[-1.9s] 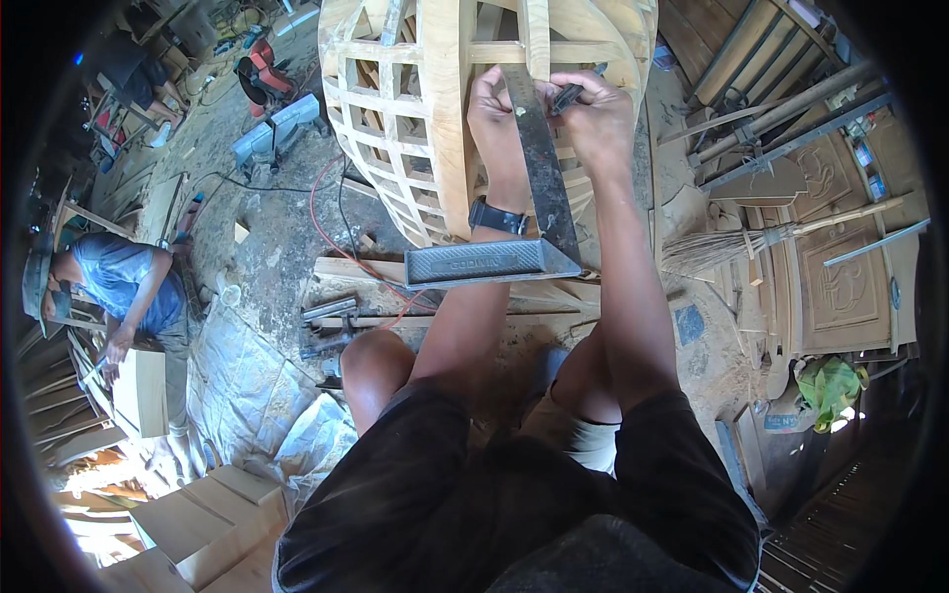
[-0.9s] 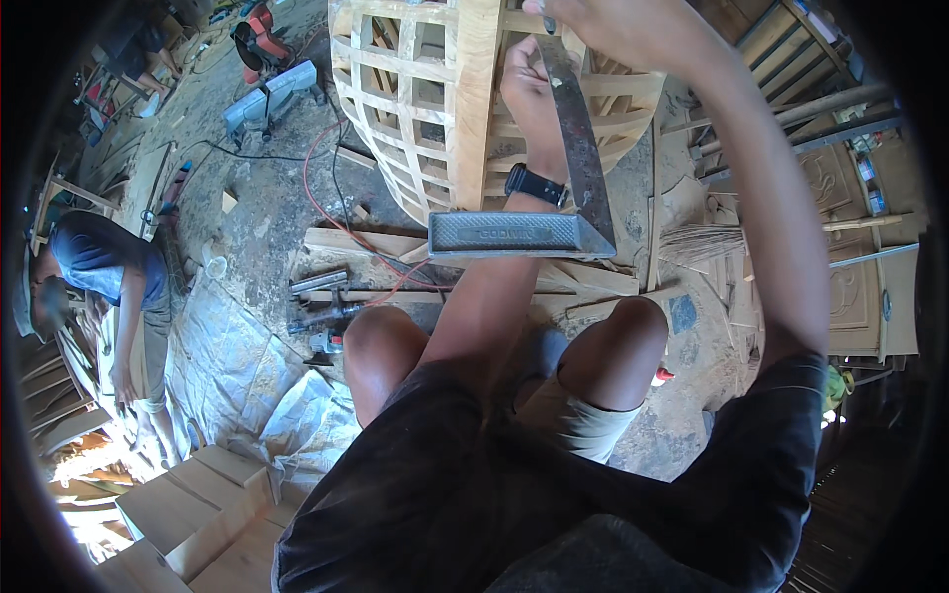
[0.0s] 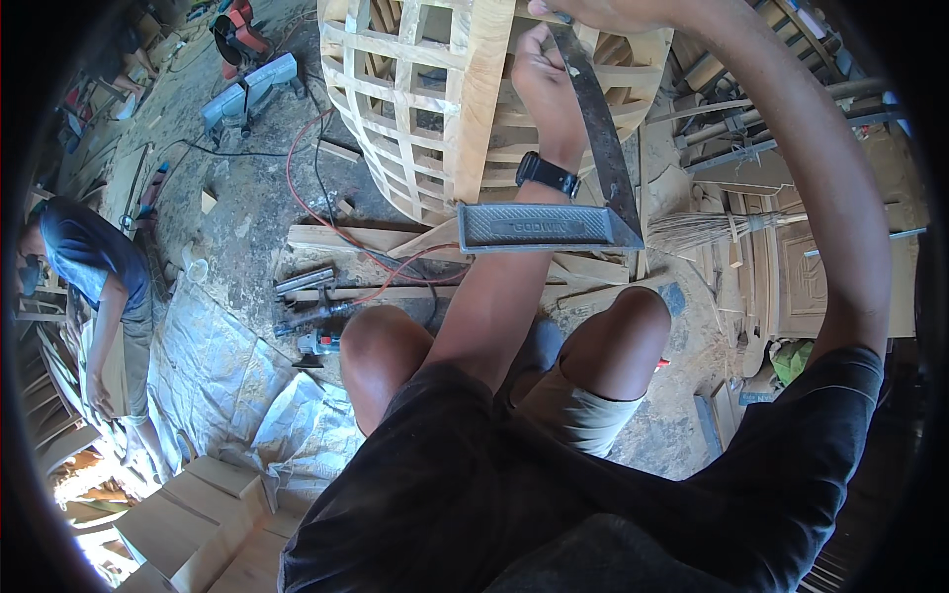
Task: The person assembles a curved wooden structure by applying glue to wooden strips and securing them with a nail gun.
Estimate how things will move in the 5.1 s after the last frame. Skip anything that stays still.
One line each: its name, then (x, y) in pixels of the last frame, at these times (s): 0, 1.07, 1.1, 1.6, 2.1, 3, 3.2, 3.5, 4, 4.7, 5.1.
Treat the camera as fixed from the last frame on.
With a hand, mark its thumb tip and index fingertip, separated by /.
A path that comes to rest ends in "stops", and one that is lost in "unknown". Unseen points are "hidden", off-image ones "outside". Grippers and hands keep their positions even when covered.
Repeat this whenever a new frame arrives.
metal try square: (608, 163) (606, 163) (602, 163) (557, 167) (483, 352) (439, 320) (439, 320) hidden hidden hidden hidden
black marker pen: hidden hidden hidden (593, 21) (732, 93) (648, 105) (505, 130) (410, 256) (376, 281) hidden hidden
curved wooden strip: (586, 33) (586, 28) (584, 24) outside (689, 72) (536, 74) (429, 188) (395, 321) (317, 371) (322, 352) (331, 359)
left hand: (582, 53)/(573, 47) (583, 50)/(557, 31) (583, 48)/(554, 29) (570, 47)/(531, 29) (542, 299)/(544, 298) (516, 334)/(516, 338) (496, 325)/(504, 327) (368, 353)/(361, 316) (294, 420)/(303, 411) outside/(186, 591) unknown
right hand: (556, 9)/outside outside outside (568, 23)/(580, 23) (724, 76)/(703, 53) (596, 96)/(561, 79) (464, 154)/(451, 148) (408, 285)/(408, 277) (376, 316)/(359, 304) (368, 317)/(371, 318) (375, 322)/(379, 324)

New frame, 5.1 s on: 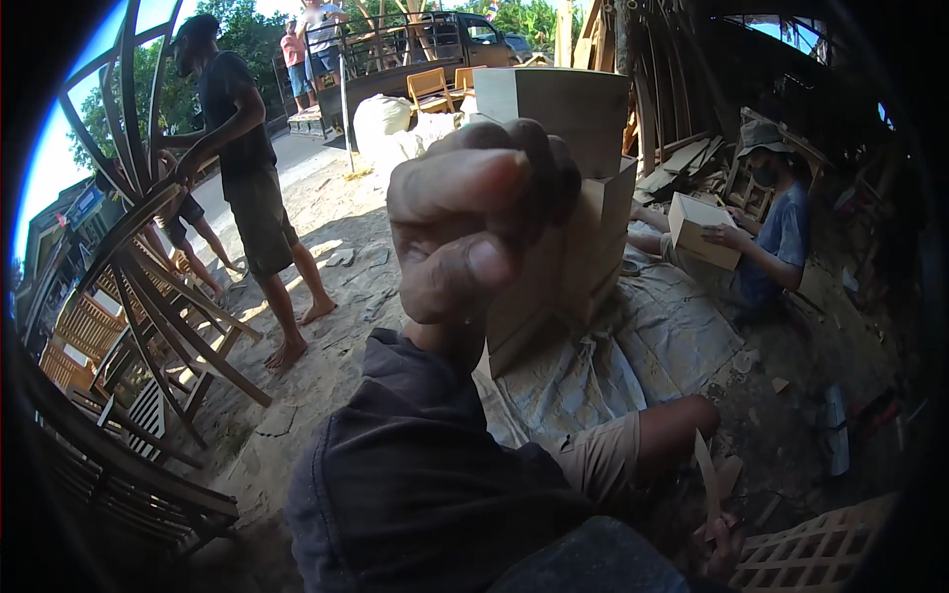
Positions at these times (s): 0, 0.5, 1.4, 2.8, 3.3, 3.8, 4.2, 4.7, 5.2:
left hand: (508, 266)/(540, 132) (619, 430)/(640, 429) (611, 417)/(628, 415) (590, 397)/(608, 391) (597, 408)/(614, 401) (524, 211)/(513, 167) (547, 249)/(543, 193) (583, 420)/(592, 398) (571, 426)/(580, 408)
right hand: (718, 522)/(711, 523) (722, 523)/(708, 532) (725, 519)/(712, 530) (733, 509)/(724, 512) (736, 514)/(729, 515) (734, 518)/(727, 519) (735, 518)/(725, 522) (736, 521)/(727, 526) (736, 518)/(722, 530)

